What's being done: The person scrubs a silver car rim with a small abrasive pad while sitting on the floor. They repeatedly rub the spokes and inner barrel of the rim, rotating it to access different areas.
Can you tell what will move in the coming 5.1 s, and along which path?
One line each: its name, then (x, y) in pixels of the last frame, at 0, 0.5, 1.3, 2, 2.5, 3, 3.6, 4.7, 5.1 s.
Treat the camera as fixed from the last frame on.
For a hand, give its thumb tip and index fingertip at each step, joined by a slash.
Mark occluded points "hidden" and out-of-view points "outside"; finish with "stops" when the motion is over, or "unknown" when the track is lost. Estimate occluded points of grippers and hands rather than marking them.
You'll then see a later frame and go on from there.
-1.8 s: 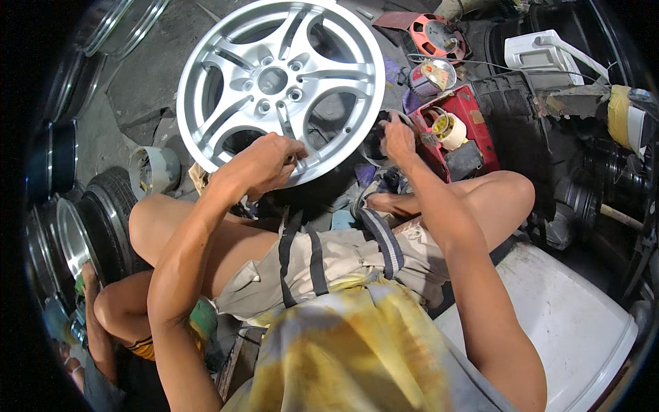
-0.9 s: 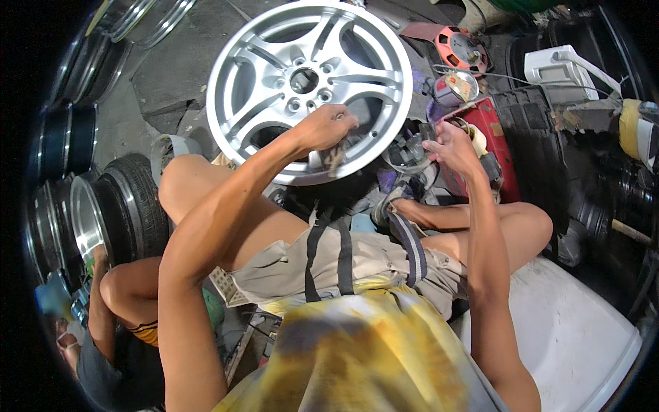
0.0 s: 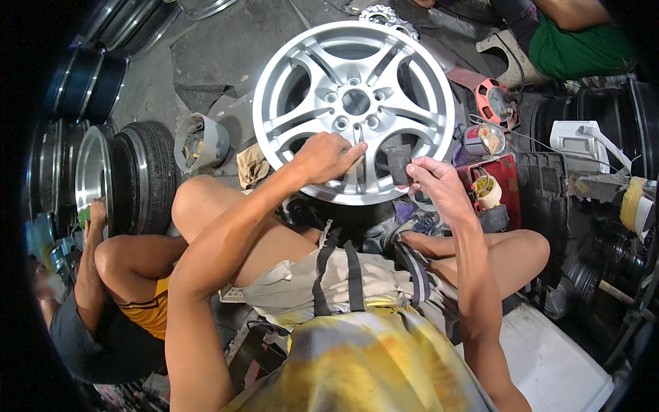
dark abrasive pad: (399, 165) (370, 160) (364, 184) (370, 178) (368, 179) (371, 180) (367, 179) (442, 139) (443, 149)
small tan rag: (353, 163) (345, 149) (358, 190) (364, 192) (362, 193) (364, 190) (360, 193) (389, 194) (283, 142)
left hand: (369, 149)/(347, 161) (368, 161)/(359, 159) (349, 192)/(348, 188) (354, 193)/(349, 189) (352, 193)/(353, 188) (353, 192)/(353, 189) (353, 192)/(355, 187) (375, 203)/(391, 183) (283, 137)/(286, 134)
right hand: (409, 167)/(403, 169) (377, 163)/(378, 160) (375, 191)/(374, 191) (377, 191)/(379, 190) (376, 190)/(377, 189) (378, 188)/(377, 187) (378, 187)/(378, 187) (447, 149)/(445, 146) (455, 153)/(455, 150)

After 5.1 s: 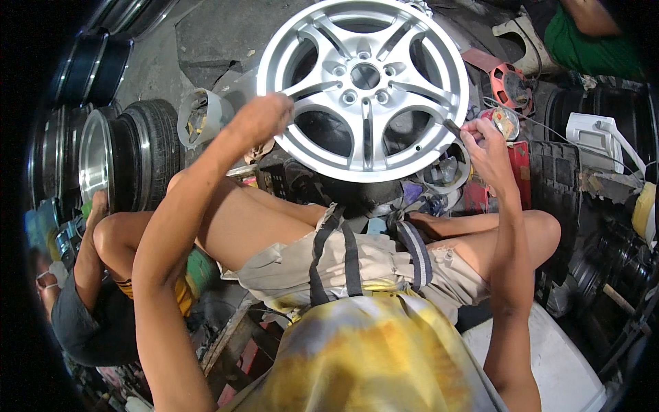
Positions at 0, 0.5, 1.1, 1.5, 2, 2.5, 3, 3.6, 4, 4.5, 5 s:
dark abrasive pad: (453, 129) (437, 146) (347, 161) (329, 164) (340, 165) (335, 164) (328, 163) (328, 160) (326, 159) (349, 144) (388, 152)
small tan rag: (284, 118) (305, 80) (282, 74) (319, 176) hidden hidden hidden hidden hidden (289, 104) (330, 172)
left hand: (284, 113)/(287, 111) (305, 80)/(304, 82) (289, 87)/(282, 85) (313, 166)/(312, 161) (321, 170)/(319, 165) (318, 165)/(317, 160) (312, 165)/(310, 160) (313, 159)/(312, 153) (314, 159)/(311, 156) (296, 110)/(290, 109) (319, 174)/(329, 170)
right hand: (466, 134)/(466, 131) (443, 137)/(439, 143) (359, 164)/(356, 159) (341, 171)/(339, 170) (345, 172)/(339, 168) (341, 171)/(341, 170) (335, 167)/(332, 165) (331, 166)/(333, 164) (331, 165)/(335, 164) (359, 148)/(359, 144) (395, 154)/(397, 153)

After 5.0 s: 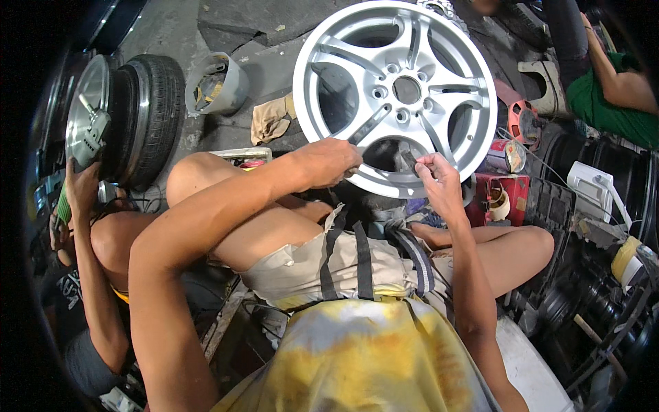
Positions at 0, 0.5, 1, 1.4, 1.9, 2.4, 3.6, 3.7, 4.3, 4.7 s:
dark abrasive pad: (411, 162) (505, 143) (444, 195) (437, 176) (458, 187) (459, 183) (432, 190) (429, 188) (386, 166) (317, 135)
small tan rag: (351, 170) (298, 116) (418, 111) (405, 74) (440, 87) (387, 147) hidden hidden (357, 13) (274, 3)
left hand: (340, 170)/(350, 168) (317, 146)/(316, 146) (431, 98)/(429, 104) (427, 90)/(406, 84) (449, 103)/(436, 92) (381, 152)/(391, 133) (452, 159)/(436, 160) (447, 155)/(422, 163) outside/(353, 7) outside
right hand: (418, 165)/(418, 165) (512, 149)/(511, 146) (443, 199)/(445, 195) (437, 174)/(445, 168) (465, 190)/(463, 184) (458, 185)/(464, 180) (449, 178)/(431, 159) (442, 179)/(424, 166) (399, 165)/(389, 158) (321, 144)/(322, 137)

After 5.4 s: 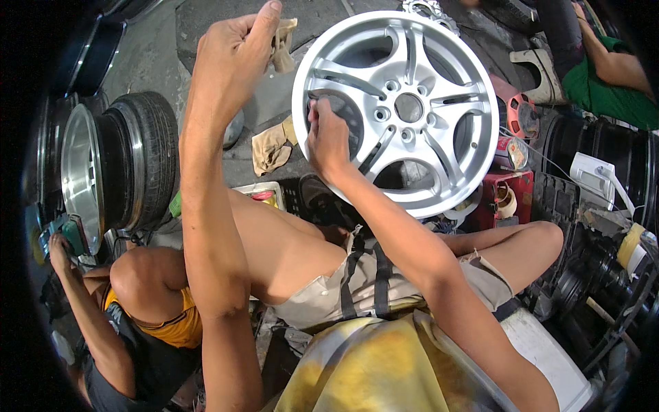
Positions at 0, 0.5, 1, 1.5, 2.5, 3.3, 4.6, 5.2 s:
silver alloy car rim: (408, 108) (408, 108) (408, 108) (408, 108) (408, 108) (408, 108) (370, 122) (363, 121)
dark abrasive pad: (312, 106) (320, 128) (312, 98) (312, 130) (308, 111) (391, 122) (323, 87) (357, 115)
small tan rag: (283, 44) (286, 46) (304, 49) (282, 46) (313, 72) (365, 124) (269, 33) (269, 38)
left hand: (279, 6)/(273, 48) (286, 10)/(275, 53) (306, 8)/(295, 50) (277, 11)/(270, 48) (297, 80)/(305, 59) (346, 122)/(352, 119) (241, 32)/(238, 34) (253, 32)/(242, 36)
right hand: (317, 126)/(317, 122) (322, 127)/(324, 130) (314, 96)/(313, 101) (313, 134)/(312, 138) (311, 109)/(309, 110) (395, 122)/(387, 112) (344, 86)/(337, 85) (372, 125)/(365, 119)

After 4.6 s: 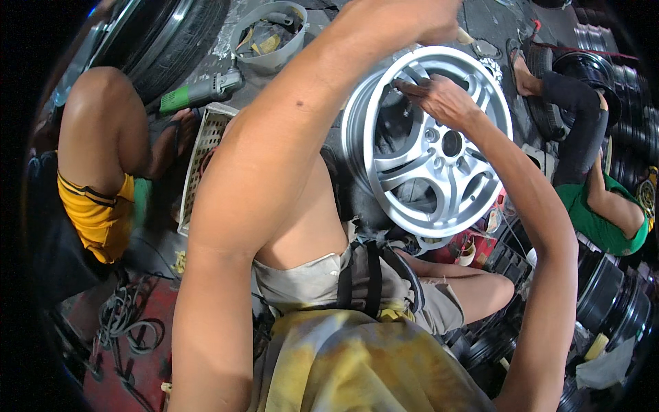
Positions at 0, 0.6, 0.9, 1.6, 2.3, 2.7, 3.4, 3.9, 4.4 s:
dark abrasive pad: (405, 87) (413, 126) (414, 136) (415, 113) (422, 152) (412, 154) (392, 166) (434, 160) (414, 157)
small tan rag: (461, 36) (452, 35) (462, 44) (460, 49) (445, 83) (426, 83) (441, 107) (389, 181) (381, 138)
left hand: (448, 14)/(437, 10) (451, 22)/(433, 11) (458, 36)/(438, 21) (445, 28)/(436, 21) (432, 89)/(438, 83) (404, 101)/(417, 89) (408, 113)/(433, 102) (363, 178)/(368, 167) (386, 126)/(376, 120)
right hand: (423, 98)/(416, 93) (420, 142)/(415, 132) (426, 152)/(420, 149) (428, 133)/(426, 126) (413, 164)/(420, 149) (409, 166)/(416, 154) (388, 183)/(391, 169) (436, 173)/(434, 164) (412, 169)/(412, 170)

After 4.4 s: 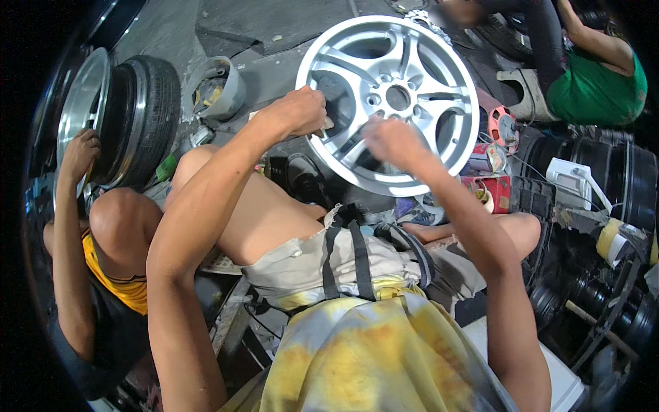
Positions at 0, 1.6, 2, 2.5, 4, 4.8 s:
dark abrasive pad: (367, 128) (416, 162) (410, 147) (406, 141) (362, 167) (361, 169)
small tan rag: (323, 126) hidden hidden hidden (360, 40) (361, 40)
left hand: (319, 114)/(312, 113) (343, 3)/(316, 5) (343, 8)/(320, 9) (349, 9)/(325, 10) (368, 35)/(340, 32) (371, 39)/(346, 34)
right hand: (369, 139)/(373, 140) (416, 165)/(427, 164) (408, 152)/(417, 148) (401, 146)/(414, 140) (377, 170)/(376, 169) (371, 173)/(369, 173)

